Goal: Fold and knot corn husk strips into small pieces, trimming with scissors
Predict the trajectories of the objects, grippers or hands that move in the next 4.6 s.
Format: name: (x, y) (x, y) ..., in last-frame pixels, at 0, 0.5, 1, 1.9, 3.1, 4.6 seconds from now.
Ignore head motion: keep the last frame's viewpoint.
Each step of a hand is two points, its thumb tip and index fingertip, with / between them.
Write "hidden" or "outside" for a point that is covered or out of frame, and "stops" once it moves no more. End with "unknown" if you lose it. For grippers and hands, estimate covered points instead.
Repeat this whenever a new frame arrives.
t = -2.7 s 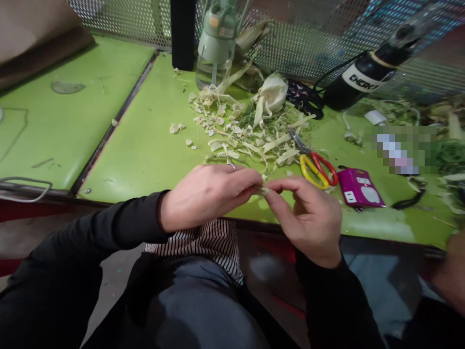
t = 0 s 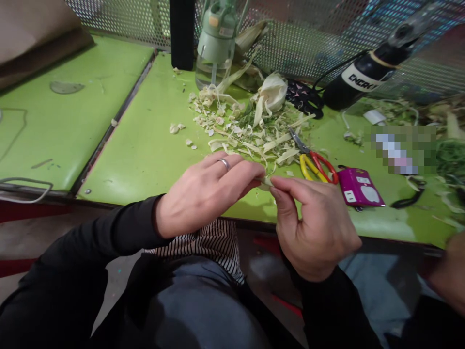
pale corn husk strip piece: (266, 182) (260, 185) (257, 189) (246, 190) (249, 176) (243, 187)
left hand: (257, 180)/(259, 176) (249, 182)/(247, 182) (244, 183)/(239, 187) (249, 192)/(242, 193) (249, 178)/(246, 177) (249, 202)/(236, 185)
right hand: (271, 189)/(264, 176) (262, 192)/(257, 182) (263, 185)/(257, 184) (250, 193)/(248, 188) (251, 179)/(256, 187) (247, 190)/(254, 198)

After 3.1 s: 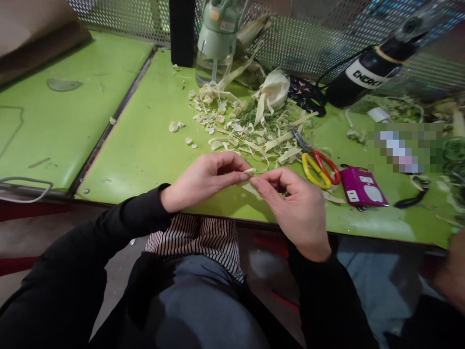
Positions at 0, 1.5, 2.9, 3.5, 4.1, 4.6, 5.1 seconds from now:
pale corn husk strip piece: (250, 175) (244, 187) (246, 160) (246, 170) (248, 177) (251, 170) (248, 169)
left hand: (251, 178)/(247, 177) (251, 203)/(237, 185) (244, 155)/(228, 156) (250, 172)/(238, 171) (254, 173)/(243, 173) (247, 178)/(246, 164) (251, 180)/(243, 176)
right hand: (252, 179)/(257, 187) (248, 190)/(256, 198) (238, 167)/(242, 163) (245, 171)/(248, 172) (243, 177)/(249, 178) (249, 172)/(252, 163) (248, 171)/(251, 171)

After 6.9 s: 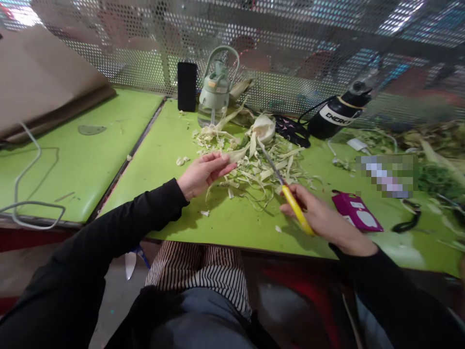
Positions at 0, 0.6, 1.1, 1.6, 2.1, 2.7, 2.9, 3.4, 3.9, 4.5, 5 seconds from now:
pale corn husk strip piece: (231, 158) (235, 154) (236, 156) (237, 167) (249, 194) (247, 188) (244, 186) (238, 186) (237, 190) (237, 191) (244, 182)
scissors with red and yellow handles: (288, 192) (260, 197) (260, 199) (281, 194) (284, 193) (291, 190) stops
left hand: (225, 158)/(222, 158) (230, 156)/(224, 157) (234, 158)/(227, 159) (238, 163)/(228, 164) (252, 205)/(245, 195) (245, 189)/(244, 187) (242, 184)/(239, 184) (238, 182)/(233, 182) (239, 187)/(236, 184) (237, 189)/(236, 190) (243, 185)/(241, 187)
right hand: (268, 203)/(279, 197) (248, 211)/(259, 197) (245, 210)/(259, 207) (277, 202)/(292, 207) (253, 191)/(244, 191) (249, 187)/(249, 187) (249, 186)/(248, 190) (239, 188)/(239, 186) (239, 190)/(239, 193) (240, 192)/(239, 192) (244, 187)/(249, 190)

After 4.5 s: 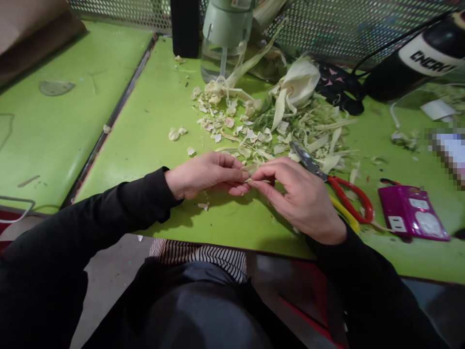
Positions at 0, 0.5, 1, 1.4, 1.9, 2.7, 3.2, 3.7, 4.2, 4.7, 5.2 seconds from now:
pale corn husk strip piece: (248, 180) (261, 169) (262, 172) (263, 168) (261, 169) (259, 173) (261, 173) (255, 168) (257, 172) (249, 175) (253, 169)
left hand: (249, 177)/(246, 179) (258, 174)/(254, 175) (259, 172)/(255, 168) (266, 180)/(256, 170) (266, 169)/(253, 166) (263, 170)/(247, 172) (257, 176)/(255, 171) (255, 165)/(250, 168) (254, 173)/(247, 172) (249, 177)/(245, 179) (246, 170)/(243, 172)
right hand: (252, 181)/(252, 182) (259, 176)/(266, 181) (262, 171)/(265, 161) (262, 165)/(266, 169) (262, 169)/(262, 167) (256, 176)/(257, 172) (260, 169)/(265, 177) (256, 176)/(255, 165) (256, 172)/(256, 173) (252, 179)/(247, 176) (254, 173)/(248, 168)

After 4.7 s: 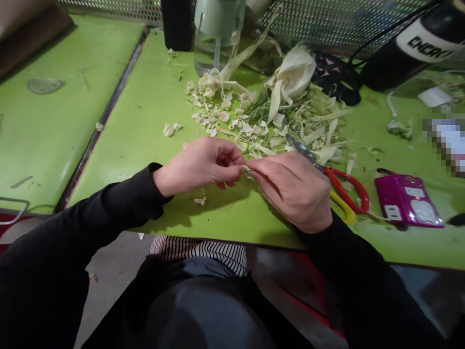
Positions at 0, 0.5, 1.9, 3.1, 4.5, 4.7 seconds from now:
pale corn husk strip piece: (246, 169) (249, 162) (259, 157) stops
left hand: (245, 170)/(241, 173) (242, 163)/(239, 166) (255, 167)/(247, 163) (259, 166)/(257, 159) (262, 169)/(249, 155) (261, 167)/(241, 152)
right hand: (248, 172)/(243, 169) (250, 166)/(244, 161) (267, 155)/(266, 153) (293, 148)/(303, 141) (292, 149)/(299, 145) (289, 149)/(295, 144)

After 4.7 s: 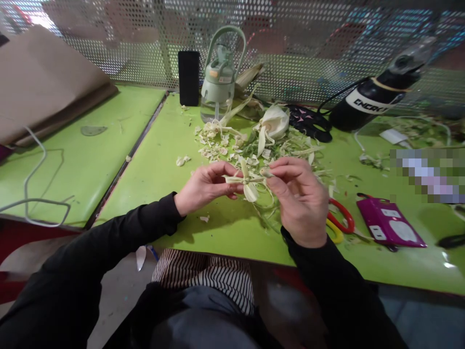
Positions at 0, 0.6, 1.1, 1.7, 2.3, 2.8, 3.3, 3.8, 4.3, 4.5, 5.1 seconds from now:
pale corn husk strip piece: (248, 182) (246, 182) (246, 180) (246, 182) (245, 181) (246, 179) (243, 183) (243, 200) (243, 191) stops
left hand: (248, 189)/(235, 179) (246, 189)/(235, 179) (246, 188)/(232, 177) (250, 193)/(242, 178) (253, 188)/(239, 180) (246, 181)/(233, 179) (240, 175)/(229, 174) (250, 206)/(242, 197) (250, 197)/(242, 185) (255, 200)/(241, 186) (253, 198)/(239, 189)
right hand: (266, 178)/(269, 175) (277, 173)/(280, 169) (268, 176)/(270, 173) (250, 183)/(250, 179) (254, 185)/(244, 181) (265, 177)/(267, 161) (243, 186)/(247, 179) (246, 198)/(244, 197) (245, 185)/(249, 187) stops

